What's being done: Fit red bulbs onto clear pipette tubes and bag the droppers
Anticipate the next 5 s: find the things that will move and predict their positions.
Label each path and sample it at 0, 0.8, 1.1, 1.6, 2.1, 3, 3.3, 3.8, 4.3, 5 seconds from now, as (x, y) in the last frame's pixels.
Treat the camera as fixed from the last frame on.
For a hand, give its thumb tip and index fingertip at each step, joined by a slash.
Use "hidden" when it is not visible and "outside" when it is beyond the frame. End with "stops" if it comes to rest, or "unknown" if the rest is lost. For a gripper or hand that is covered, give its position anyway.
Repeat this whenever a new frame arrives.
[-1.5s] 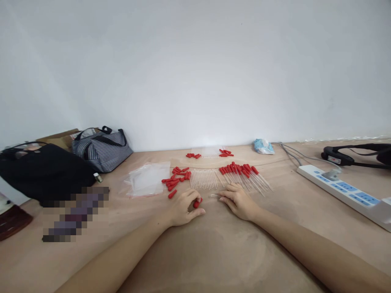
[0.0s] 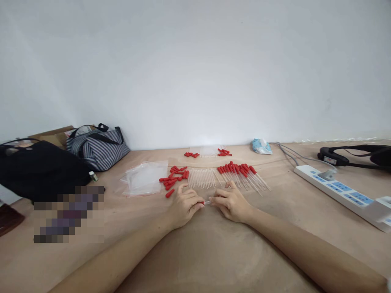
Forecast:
red rubber bulb: (170, 193) (170, 193) (170, 193) (170, 193) (170, 193) (170, 193) (179, 193) (194, 194) (199, 193) (198, 199)
clear pipette tube: hidden hidden hidden hidden hidden hidden hidden (215, 175) (208, 193) (207, 200)
left hand: (203, 203)/(204, 206) (204, 202)/(203, 202) (202, 203)/(200, 204) (202, 203)/(202, 204) (203, 205)/(203, 202) (199, 202)/(200, 201) (178, 193)/(175, 188) (194, 194)/(196, 191) (197, 195)/(203, 193) (200, 200)/(201, 203)
right hand: (215, 202)/(210, 205) (210, 202)/(207, 203) (213, 201)/(213, 203) (215, 201)/(214, 203) (213, 202)/(214, 203) (229, 174)/(230, 176) (218, 175)/(221, 176) (218, 178)/(218, 180) (216, 196)/(208, 194) (216, 199)/(207, 201)

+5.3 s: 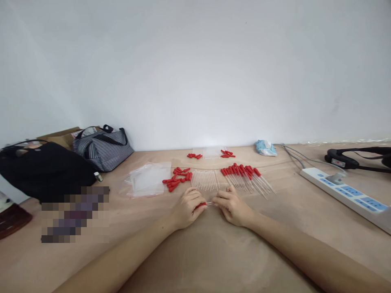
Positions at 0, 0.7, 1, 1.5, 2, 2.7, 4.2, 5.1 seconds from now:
red rubber bulb: (201, 204) (217, 172) hidden hidden hidden hidden hidden hidden
clear pipette tube: (211, 203) (228, 179) hidden hidden hidden hidden hidden hidden
clear pipette tube: hidden hidden hidden hidden hidden (217, 191) (210, 199) (208, 202)
left hand: (205, 205)/(205, 208) (193, 193)/(193, 182) (184, 188)/(184, 181) (187, 182)/(186, 179) (188, 174)/(186, 178) (199, 204)/(200, 202) (202, 200)/(205, 203) (204, 204)/(204, 208)
right hand: (218, 203)/(212, 206) (230, 182)/(226, 181) (235, 176)/(232, 176) (225, 178)/(224, 179) (217, 176)/(221, 178) (222, 193)/(219, 191) (215, 199)/(209, 199) (214, 203)/(210, 205)

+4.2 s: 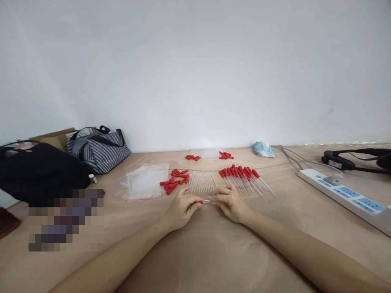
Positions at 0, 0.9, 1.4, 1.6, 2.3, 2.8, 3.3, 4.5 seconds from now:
red rubber bulb: (200, 202) (197, 206) (198, 210) (200, 210) (220, 172) hidden hidden hidden
clear pipette tube: (209, 201) (207, 204) (208, 209) (207, 209) hidden hidden hidden hidden
left hand: (201, 203)/(203, 206) (203, 207)/(202, 210) (204, 210)/(204, 215) (204, 210)/(205, 215) (187, 195)/(186, 186) (186, 178)/(184, 175) (190, 172)/(190, 173) (200, 202)/(202, 204)
right hand: (214, 202)/(208, 201) (213, 205)/(209, 207) (209, 209)/(208, 215) (208, 208)/(208, 216) (225, 179)/(223, 179) (217, 178)/(220, 181) (218, 177)/(220, 179) (217, 203)/(212, 203)

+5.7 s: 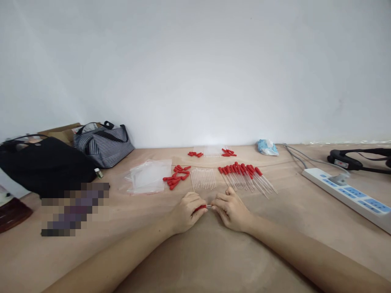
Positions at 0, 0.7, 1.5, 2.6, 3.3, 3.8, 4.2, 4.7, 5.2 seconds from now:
red rubber bulb: (200, 208) (237, 166) hidden hidden hidden hidden hidden hidden hidden
red rubber bulb: hidden hidden hidden (202, 197) (199, 205) (199, 206) (203, 203) (249, 162) (255, 170)
clear pipette tube: hidden hidden hidden (212, 197) (210, 204) (208, 206) (209, 204) (256, 173) hidden
left hand: (205, 208)/(207, 211) (198, 200)/(200, 195) (187, 176)/(186, 176) (200, 198)/(204, 199) (203, 205)/(203, 209) (204, 207)/(203, 211) (203, 204)/(205, 204) (198, 201)/(200, 198) (198, 200)/(199, 201)
right hand: (213, 205)/(211, 210) (237, 172)/(237, 172) (216, 174)/(219, 177) (219, 201)/(213, 201) (218, 205)/(210, 206) (212, 207)/(209, 211) (212, 207)/(210, 208) (252, 169)/(251, 169) (250, 171)/(252, 172)

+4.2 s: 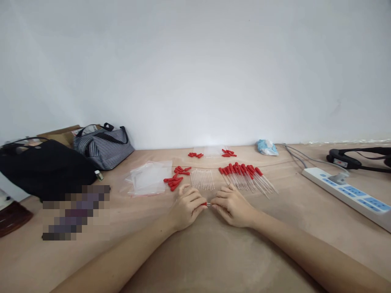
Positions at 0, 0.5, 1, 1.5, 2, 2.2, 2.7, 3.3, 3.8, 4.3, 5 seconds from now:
red rubber bulb: (204, 204) (249, 163) (255, 170) hidden hidden hidden hidden hidden hidden hidden hidden
clear pipette tube: (210, 204) (257, 173) hidden hidden hidden hidden hidden hidden hidden hidden hidden
red rubber bulb: hidden hidden hidden hidden (174, 182) (192, 187) (206, 203) (204, 198) (202, 206) (203, 209) (202, 202)
clear pipette tube: hidden hidden hidden hidden hidden (213, 171) (219, 196) (215, 199) (214, 205) (214, 208) (211, 202)
left hand: (205, 204)/(206, 205) (200, 201)/(201, 199) (200, 201)/(200, 201) (185, 184)/(185, 184) (179, 181)/(176, 182) (192, 189)/(191, 189) (206, 204)/(209, 204) (206, 200)/(208, 201) (208, 207)/(207, 211) (209, 210)/(207, 214) (204, 203)/(206, 200)
right hand: (214, 207)/(211, 209) (252, 169)/(252, 169) (251, 171)/(252, 172) (215, 176)/(219, 179) (212, 176)/(214, 180) (215, 175)/(216, 177) (226, 201)/(220, 200) (222, 203)/(216, 203) (224, 203)/(218, 208) (220, 207)/(216, 212) (216, 206)/(213, 207)

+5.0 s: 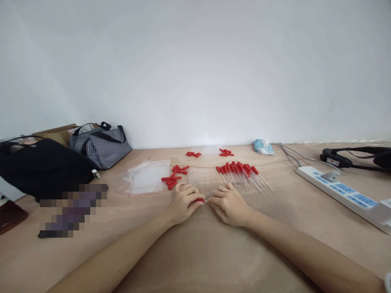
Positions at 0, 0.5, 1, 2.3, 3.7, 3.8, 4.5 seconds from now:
red rubber bulb: (199, 200) (234, 165) hidden hidden hidden hidden hidden
red rubber bulb: hidden hidden hidden (198, 199) (199, 204) (199, 205) (209, 182)
clear pipette tube: hidden hidden hidden (218, 195) (209, 204) (209, 204) (220, 188)
left hand: (201, 201)/(203, 199) (196, 198)/(198, 193) (191, 192)/(191, 192) (201, 202)/(203, 199) (204, 205)/(203, 209) (204, 205)/(203, 209) (197, 199)/(199, 188)
right hand: (213, 204)/(211, 205) (238, 172)/(237, 170) (224, 173)/(225, 175) (222, 198)/(219, 199) (214, 203)/(211, 207) (213, 203)/(211, 208) (223, 191)/(219, 191)

